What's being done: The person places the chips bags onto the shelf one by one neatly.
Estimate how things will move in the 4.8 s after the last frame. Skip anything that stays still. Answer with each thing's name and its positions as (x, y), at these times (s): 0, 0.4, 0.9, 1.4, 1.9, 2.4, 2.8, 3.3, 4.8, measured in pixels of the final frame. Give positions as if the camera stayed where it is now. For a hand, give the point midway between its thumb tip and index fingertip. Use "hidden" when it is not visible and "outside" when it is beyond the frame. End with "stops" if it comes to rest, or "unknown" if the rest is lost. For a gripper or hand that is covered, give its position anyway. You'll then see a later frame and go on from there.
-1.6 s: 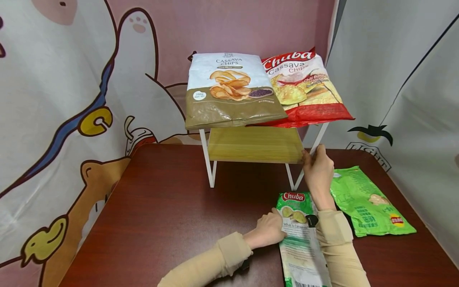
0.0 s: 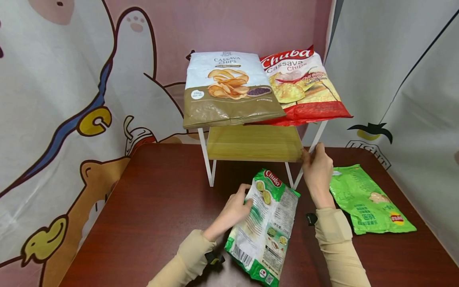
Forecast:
green and white Chuba cassava chips bag: (264, 226) (242, 221) (224, 218) (244, 223) (253, 233) (253, 236) (253, 235) (247, 228) (256, 176)
left hand: (257, 193) (251, 190) (237, 183) (269, 205) (285, 226) (246, 210) (246, 212) (243, 206) (238, 158)

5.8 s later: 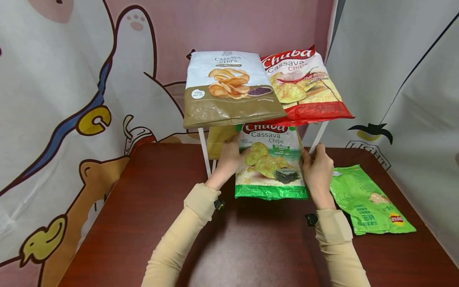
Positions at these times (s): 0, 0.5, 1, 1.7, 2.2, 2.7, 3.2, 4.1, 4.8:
green and white Chuba cassava chips bag: (270, 159) (271, 159) (273, 155) (275, 147) (274, 143) stops
left hand: (251, 139) (248, 159) (250, 155) (254, 155) (255, 151) (255, 146) (250, 142) (211, 126) (211, 127)
right hand: (313, 152) (317, 144) (319, 140) (319, 142) (319, 143) (319, 143) (319, 144) (317, 145) (347, 195)

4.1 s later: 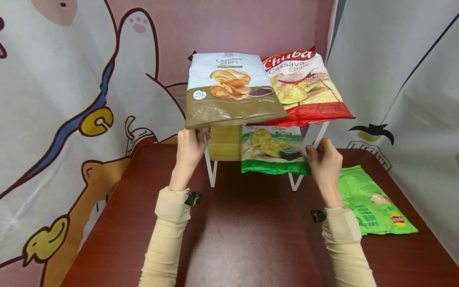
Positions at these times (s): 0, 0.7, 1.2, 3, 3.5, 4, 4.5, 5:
green Lay's chips bag: (371, 202) (368, 200) (364, 198) (329, 205) (327, 206) (327, 202) (346, 211) (332, 218)
right hand: (318, 145) (348, 195) (348, 194) (359, 191) (342, 198) (348, 197) (362, 191) (336, 196)

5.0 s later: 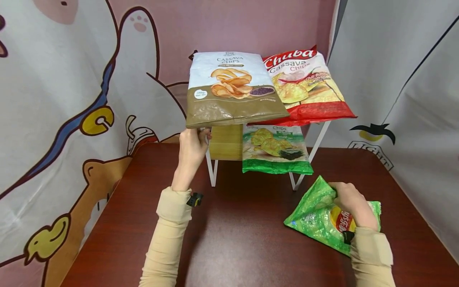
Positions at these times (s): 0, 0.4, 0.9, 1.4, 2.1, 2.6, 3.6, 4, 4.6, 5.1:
green Lay's chips bag: (333, 218) (306, 219) (297, 219) (299, 213) (286, 223) (277, 228) (271, 227) (267, 235) (261, 230) (256, 217)
right hand: (338, 195) (306, 197) (307, 190) (328, 205) (304, 195) (272, 193) (286, 208) (278, 207) (273, 206) (277, 189)

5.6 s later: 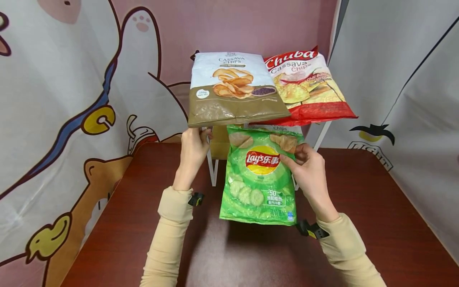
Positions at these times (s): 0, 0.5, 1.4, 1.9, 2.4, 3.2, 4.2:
green Lay's chips bag: (260, 175) (253, 163) (242, 147) (240, 148) (239, 146) (237, 138) hidden
right hand: (289, 155) (286, 139) (276, 117) (257, 147) (252, 162) (250, 153) unknown

